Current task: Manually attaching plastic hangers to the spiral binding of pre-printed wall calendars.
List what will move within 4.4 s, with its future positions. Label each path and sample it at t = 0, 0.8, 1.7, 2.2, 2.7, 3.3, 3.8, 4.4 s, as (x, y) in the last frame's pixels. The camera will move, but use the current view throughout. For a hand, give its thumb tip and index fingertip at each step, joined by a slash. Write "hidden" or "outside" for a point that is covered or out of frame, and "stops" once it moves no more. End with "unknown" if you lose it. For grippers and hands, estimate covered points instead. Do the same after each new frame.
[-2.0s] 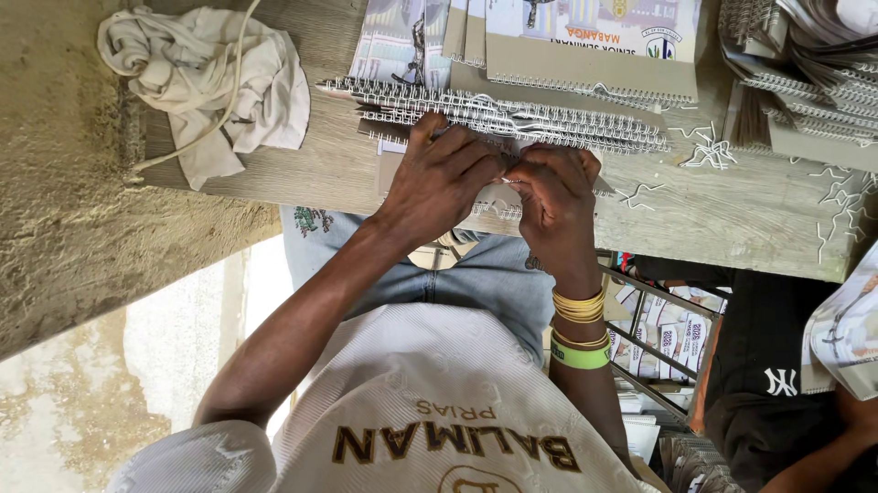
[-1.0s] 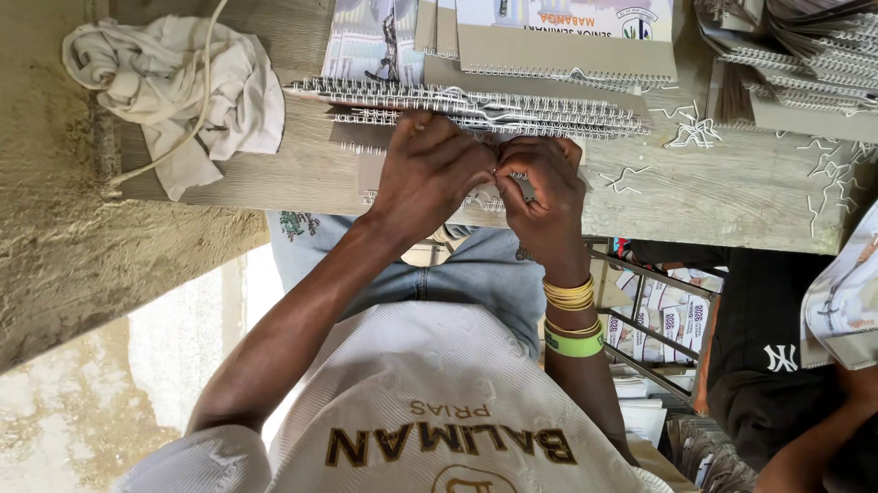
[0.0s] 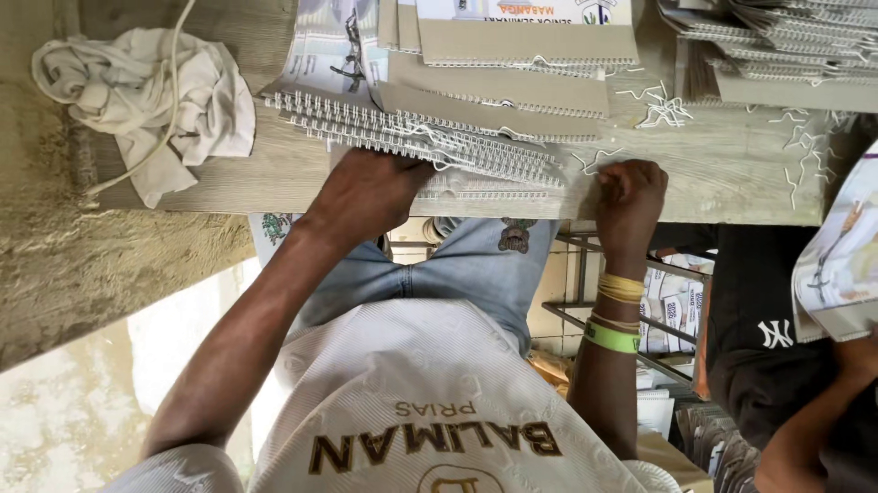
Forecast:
bundle of spiral-bound wall calendars: (439, 93) (432, 84) (435, 83) (433, 83) (433, 85) (440, 70) (443, 75) (436, 74)
white plastic hanger hook: (598, 162) (459, 176) (455, 172) (449, 172) (445, 176) (463, 178) stops
left hand: (419, 177)/(427, 176) (425, 170)/(425, 169) (425, 164)/(425, 165) (427, 161)/(426, 164) (428, 164)/(426, 168) (465, 181)/(452, 177) (461, 190)/(452, 191) (458, 167)/(454, 176)
right hand: (608, 175)/(606, 177) (498, 173)/(486, 173) (484, 180)/(479, 179) (468, 182)/(469, 182) (456, 183)/(460, 176) (467, 165)/(467, 169) (464, 175)/(472, 180) (471, 165)/(469, 168)

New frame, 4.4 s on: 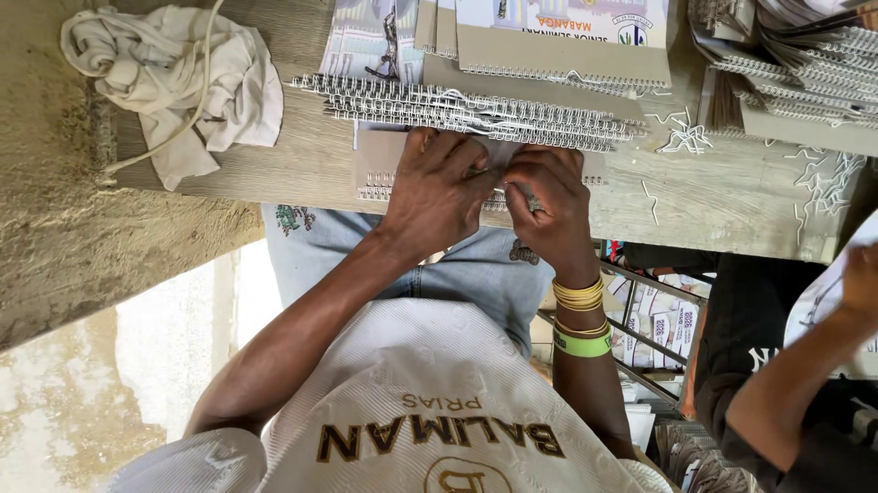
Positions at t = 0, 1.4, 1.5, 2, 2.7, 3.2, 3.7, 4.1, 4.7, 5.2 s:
white plastic hanger hook: (498, 188) (506, 175) (506, 174) (505, 173) (500, 174) (500, 174) (507, 175) (509, 170) stops
left hand: (491, 178)/(485, 186) (508, 169)/(497, 180) (501, 166)/(493, 180) (491, 161)/(489, 169) (496, 157)/(481, 172) (501, 170)/(485, 171) (504, 166)/(492, 172) (499, 160)/(496, 165) (486, 166)/(491, 166) (494, 163)/(489, 166)
right hand: (505, 176)/(504, 180) (508, 167)/(508, 169) (508, 167)/(508, 169) (507, 166)/(508, 170) (503, 165)/(513, 180) (503, 167)/(514, 181) (507, 169)/(519, 185) (504, 168)/(520, 182) (509, 167)/(523, 185) (512, 167)/(517, 190)

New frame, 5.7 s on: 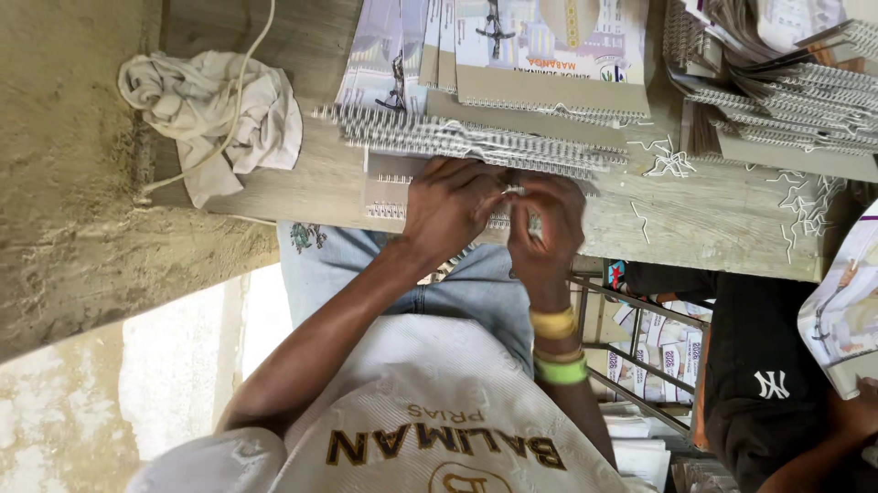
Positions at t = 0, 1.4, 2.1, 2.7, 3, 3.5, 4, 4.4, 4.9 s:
bundle of spiral-bound wall calendars: (480, 99) (503, 62) (496, 136) (547, 181) (672, 102) outside outside (484, 19) (569, 104)
white plastic hanger hook: (510, 189) (535, 166) hidden hidden hidden hidden hidden hidden hidden
left hand: (508, 187)/(498, 192) (509, 157)/(520, 121) (521, 246)/(552, 205) (494, 172)/(499, 178) (427, 2)/outside outside outside (386, 34)/(379, 23) (505, 72)/(466, 80)
right hand: (518, 190)/(513, 201) (495, 189)/(503, 189) (566, 242)/(573, 231) (623, 231)/(670, 213) outside (768, 66)/(846, 21) (737, 35)/(780, 21) (680, 97)/(697, 75) (816, 158)/(815, 139)

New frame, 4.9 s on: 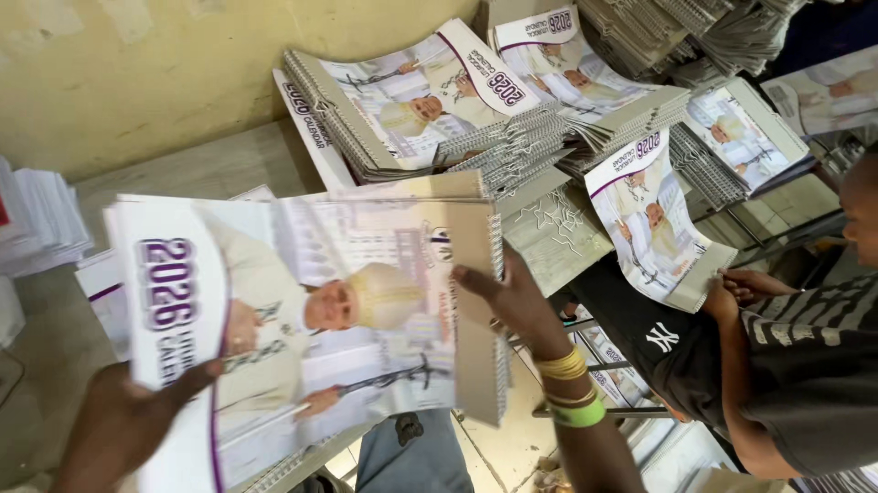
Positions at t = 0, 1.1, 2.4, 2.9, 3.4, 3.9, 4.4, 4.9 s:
bundle of spiral-bound wall calendars: (316, 315) (434, 110) (452, 165) stops
single spiral-bound wall calendar: (107, 294) (107, 294) (227, 326) (232, 348) (224, 376) (220, 380) (226, 374) (210, 376)
white plastic hanger hook: hidden hidden (480, 326) (351, 373) (307, 431) (288, 442) (276, 450) (279, 437)
left hand: (215, 365)/(198, 381) (382, 102)/(346, 81) (261, 467)/(273, 447) (256, 468)/(272, 450) (256, 464)/(265, 464) (262, 457)/(269, 458) (253, 457)/(257, 455) (256, 443)/(272, 446)
right hand: (456, 271)/(466, 242) (584, 184)/(587, 156) (473, 327)/(471, 319) (363, 369)/(359, 373) (334, 402)/(327, 412) (315, 421)/(310, 429) (286, 457)/(290, 434) (288, 423)/(288, 429)

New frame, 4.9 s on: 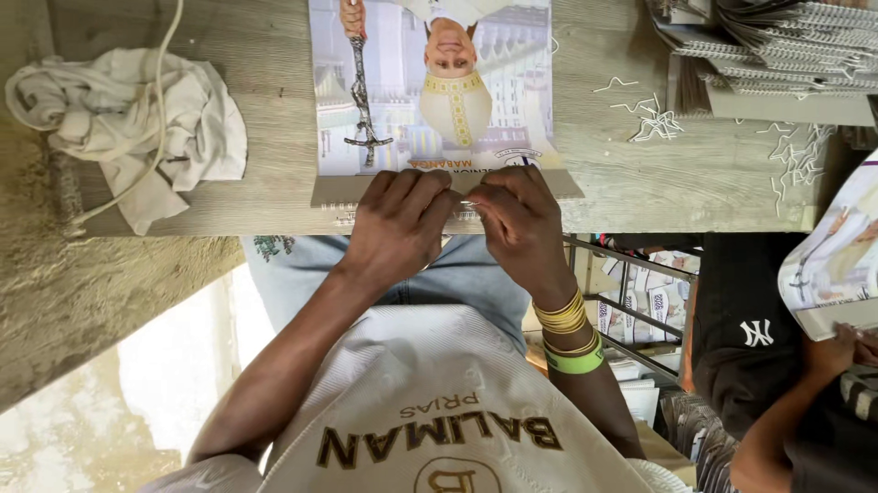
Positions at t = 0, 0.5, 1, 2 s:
single spiral-bound wall calendar: (436, 89) (430, 89) (459, 73) (430, 88)
white plastic hanger hook: (466, 203) (473, 200) (459, 210) (441, 184)
left hand: (446, 195)/(450, 206) (467, 192)/(453, 201) (424, 200)/(433, 204) (417, 172)/(415, 178)
right hand: (471, 193)/(469, 200) (471, 189)/(469, 194) (464, 215)/(468, 204) (546, 209)/(541, 208)

